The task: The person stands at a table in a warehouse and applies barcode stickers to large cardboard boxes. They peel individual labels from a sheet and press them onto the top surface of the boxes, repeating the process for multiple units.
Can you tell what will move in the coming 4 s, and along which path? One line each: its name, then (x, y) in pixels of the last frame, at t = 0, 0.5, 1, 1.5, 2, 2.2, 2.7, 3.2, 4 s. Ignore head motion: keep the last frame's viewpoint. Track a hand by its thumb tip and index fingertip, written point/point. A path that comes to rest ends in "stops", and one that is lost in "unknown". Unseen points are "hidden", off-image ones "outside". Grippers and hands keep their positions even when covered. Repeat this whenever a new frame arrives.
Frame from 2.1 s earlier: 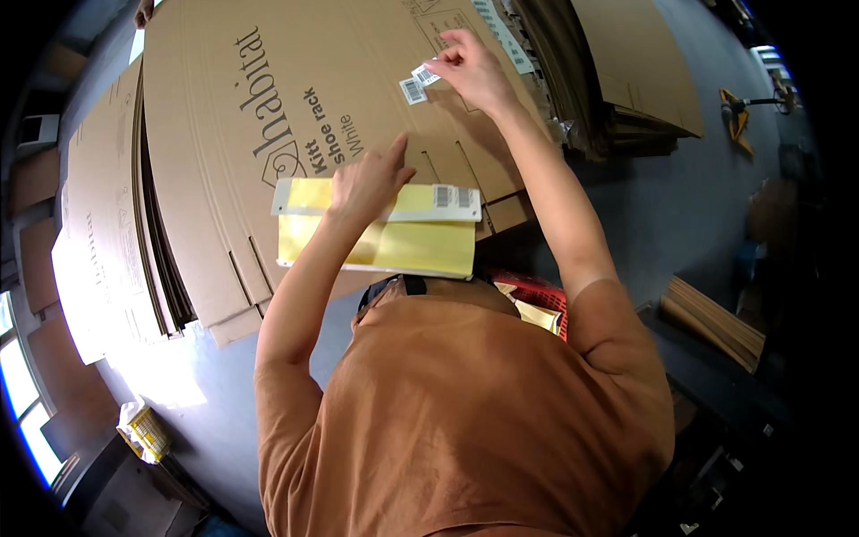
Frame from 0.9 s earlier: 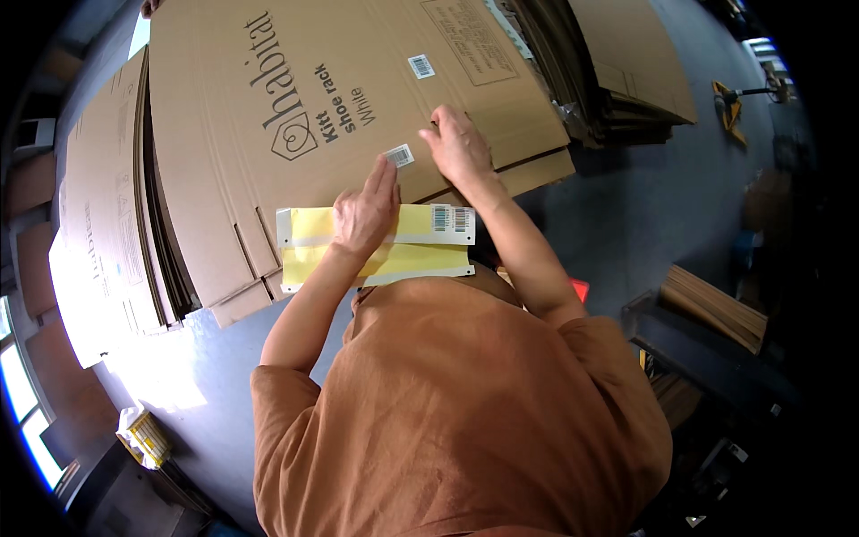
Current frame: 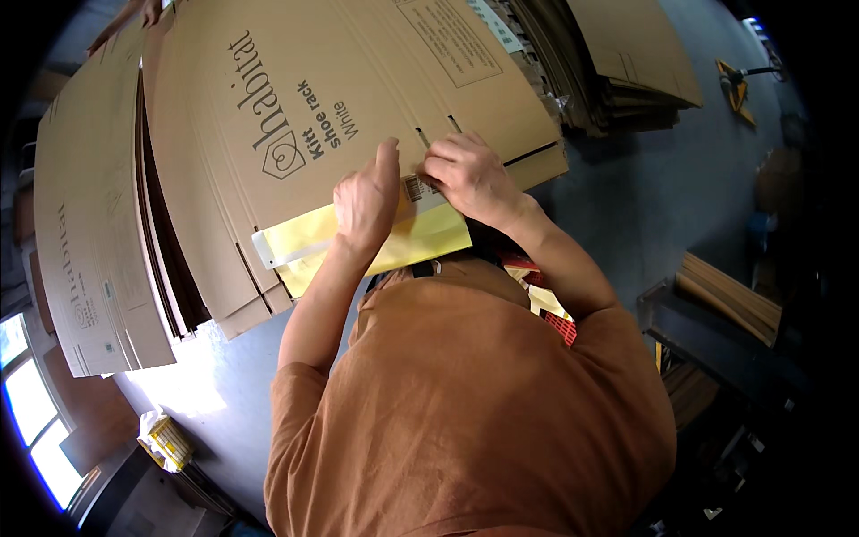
folded yellow label backing sheet: (365, 234) (353, 198) (358, 172) (352, 211) (336, 265) (335, 264) (349, 255) (574, 362) hidden
white barcode sticker: (413, 188) (406, 63) (402, 76) (404, 72) (404, 72) (404, 72) (404, 72) (404, 72) hidden
white barcode sticker: (436, 136) (443, 66) (430, 73) (408, 69) (379, 169) (382, 169) (387, 171) (387, 171) hidden
left hand: (393, 161)/(390, 148) (388, 130)/(384, 130) (418, 111)/(409, 92) (413, 156)/(408, 126) (376, 206)/(369, 198) (383, 205)/(375, 177) (396, 198)/(391, 184) (495, 269)/(522, 259) (424, 164)/(403, 130)
right hand: (429, 178)/(429, 175) (414, 53)/(412, 56) (402, 67)/(407, 68) (400, 59)/(412, 33) (389, 159)/(398, 135) (392, 157)/(401, 133) (423, 180)/(431, 155) (542, 368)/(540, 369) (491, 66)/(508, 58)

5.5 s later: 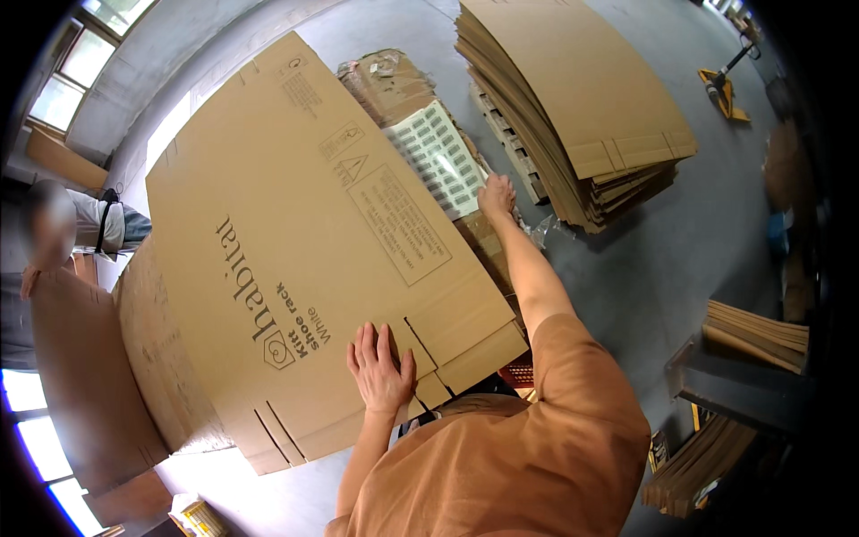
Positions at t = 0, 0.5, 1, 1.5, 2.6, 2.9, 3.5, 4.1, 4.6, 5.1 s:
full sheet of barcode labels: (436, 158) (451, 139) (310, 296) (307, 344) (337, 339) (336, 342) (355, 386) (432, 435) (430, 423) (416, 410)
flattened Habitat cardboard box: (315, 262) (315, 262) (315, 262) (315, 262) (315, 262) (315, 262) (315, 262) (330, 272) (321, 290) (310, 319)
white barcode sticker: hidden hidden hidden hidden hidden hidden hidden (355, 433) (361, 418) (353, 403)
white barcode sticker: hidden hidden hidden hidden hidden hidden hidden (393, 389) (394, 385) (395, 331)
white barcode sticker: hidden hidden hidden hidden hidden hidden hidden (415, 388) (416, 384) (427, 366)
white barcode sticker: hidden hidden hidden hidden hidden hidden hidden (435, 387) (435, 384) (446, 367)
white barcode sticker: hidden hidden hidden hidden hidden hidden hidden (455, 388) (454, 383) (464, 368)
white barcode sticker: hidden hidden hidden hidden hidden hidden hidden (474, 388) (470, 383) (481, 369)
left hand: (407, 352)/(383, 326) (401, 337)/(376, 310) (242, 360)/(266, 314) (331, 373)/(329, 370) (336, 383)/(330, 386) (321, 390)/(316, 393) (330, 399)/(338, 408) (358, 395)/(376, 390) (347, 388)/(368, 384) (341, 368)/(359, 380)
right hand: (482, 187)/(490, 181) (526, 206)/(530, 184) (423, 323)/(421, 309) (367, 379)/(345, 378) (398, 344)/(406, 338) (422, 324)/(434, 318) (375, 399)/(366, 391) (472, 285)/(494, 250) (488, 303)/(496, 288) (378, 368)/(373, 366)

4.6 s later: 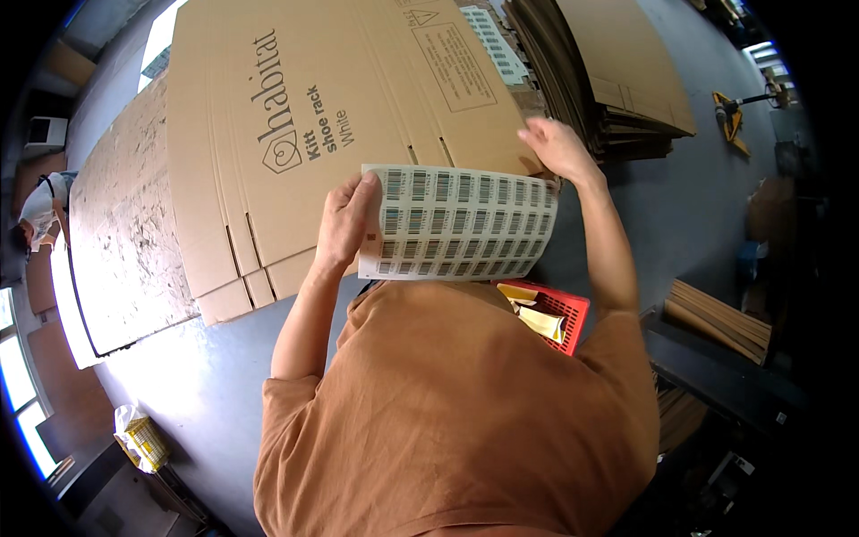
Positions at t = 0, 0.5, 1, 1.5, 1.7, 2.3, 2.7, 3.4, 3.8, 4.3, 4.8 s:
full sheet of barcode labels: (459, 223) (449, 202) (458, 202) (471, 202) (468, 200) (467, 216) (463, 263) (481, 245) (479, 239) (466, 202) (480, 201)
white barcode sticker: (395, 184) (387, 168) (393, 157) (406, 75) (404, 76) (396, 74) (396, 74) (396, 74) (396, 74) (396, 74) hidden
white barcode sticker: (419, 185) (425, 141) (429, 107) (433, 81) (430, 83) (419, 69) (382, 180) (387, 167) (382, 168) hidden hidden
white barcode sticker: (443, 187) (453, 176) (462, 167) (470, 159) (464, 152) (471, 174) hidden hidden hidden (458, 168) (463, 155)
white barcode sticker: (464, 189) (474, 181) (482, 174) (489, 167) (483, 160) (489, 181) hidden hidden hidden hidden hidden
white barcode sticker: (485, 191) (493, 184) (500, 178) (506, 172) (501, 165) (507, 185) hidden hidden hidden hidden hidden
white barcode sticker: (502, 192) (510, 186) (517, 182) (523, 177) (519, 172) (522, 189) hidden hidden hidden hidden hidden
left hand: (368, 175)/(385, 188) (364, 157)/(375, 185) (376, 157)/(382, 159) (425, 139)/(416, 135) (424, 129)/(413, 124) (425, 155)/(417, 157) (416, 242)/(407, 238) (416, 217)/(406, 211) (410, 211)/(402, 205) (408, 156)/(403, 159) (414, 144)/(412, 155)
right hand: (515, 141)/(520, 137) (410, 157)/(408, 151) (412, 166)/(410, 163) (407, 70)/(410, 71) (406, 73)/(408, 74) (412, 58)/(428, 40) (394, 168)/(403, 154) (396, 156)/(403, 143) (398, 151)/(409, 135) (479, 175)/(472, 162) (484, 152)/(479, 146)

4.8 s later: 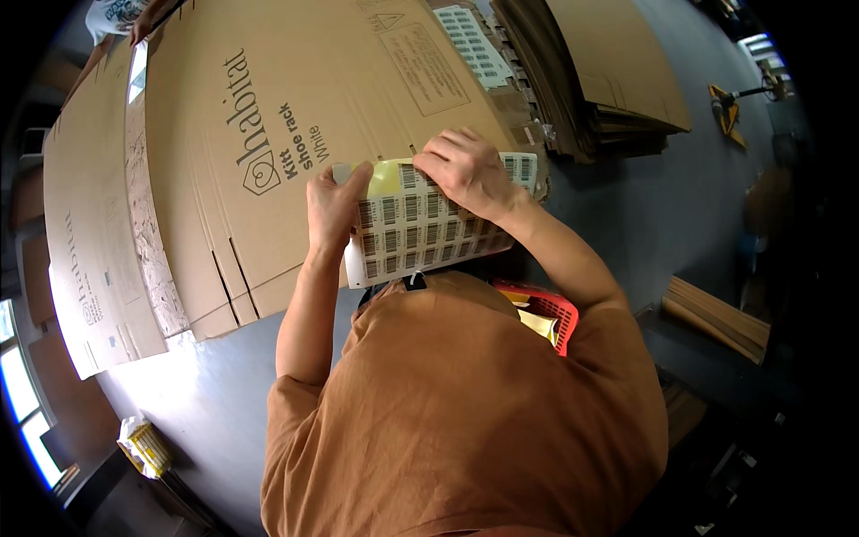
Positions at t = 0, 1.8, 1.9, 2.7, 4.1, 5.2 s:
full sheet of barcode labels: (432, 217) (417, 276) (417, 276) (407, 239) (403, 212) (381, 293)
white barcode sticker: (408, 175) (345, 115) (345, 115) (345, 115) hidden hidden
white barcode sticker: hidden hidden hidden (408, 199) (376, 113) (368, 107)
white barcode sticker: hidden hidden hidden hidden (402, 111) (353, 228)
left hand: (365, 166)/(366, 175) (369, 237)/(359, 233) (369, 236)/(358, 232) (336, 192)/(316, 166) (387, 146)/(381, 133) (354, 262)/(349, 261)
right hand: (433, 169)/(427, 163) (363, 181)/(370, 164) (363, 181)/(370, 163) (425, 204)/(424, 192) (376, 101)/(377, 101) (364, 215)/(371, 203)

